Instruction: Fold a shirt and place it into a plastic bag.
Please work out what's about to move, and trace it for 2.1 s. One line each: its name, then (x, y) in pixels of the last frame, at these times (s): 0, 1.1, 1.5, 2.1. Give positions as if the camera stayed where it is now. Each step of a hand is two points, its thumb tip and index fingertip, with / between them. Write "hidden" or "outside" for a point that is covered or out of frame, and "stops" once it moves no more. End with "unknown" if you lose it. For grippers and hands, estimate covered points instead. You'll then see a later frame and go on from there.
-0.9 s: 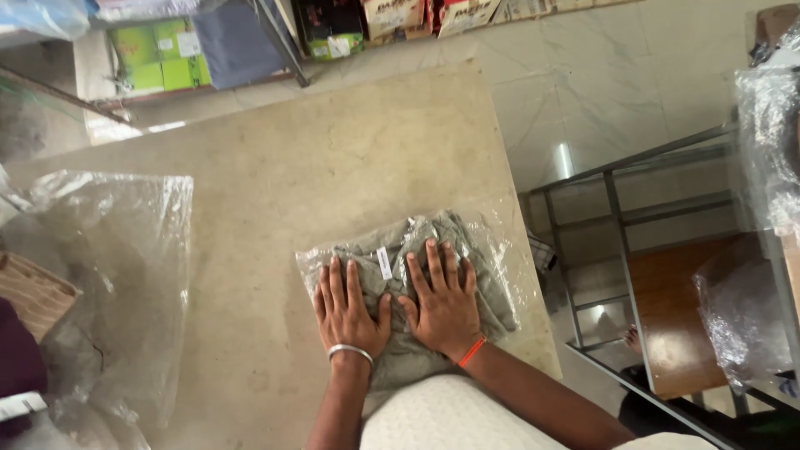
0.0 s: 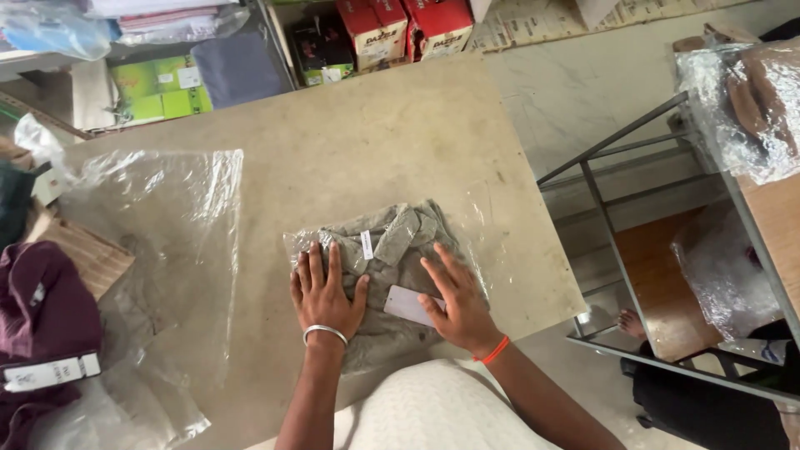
grey-green shirt in clear plastic bag: (385, 281) (386, 298) (385, 235) (384, 234)
left hand: (366, 278)/(333, 243) (373, 343)/(329, 310) (364, 279)/(322, 243) (364, 275)/(323, 240)
right hand: (422, 296)/(426, 257) (476, 318)/(481, 283) (512, 296)/(509, 284) (516, 404)/(510, 397)

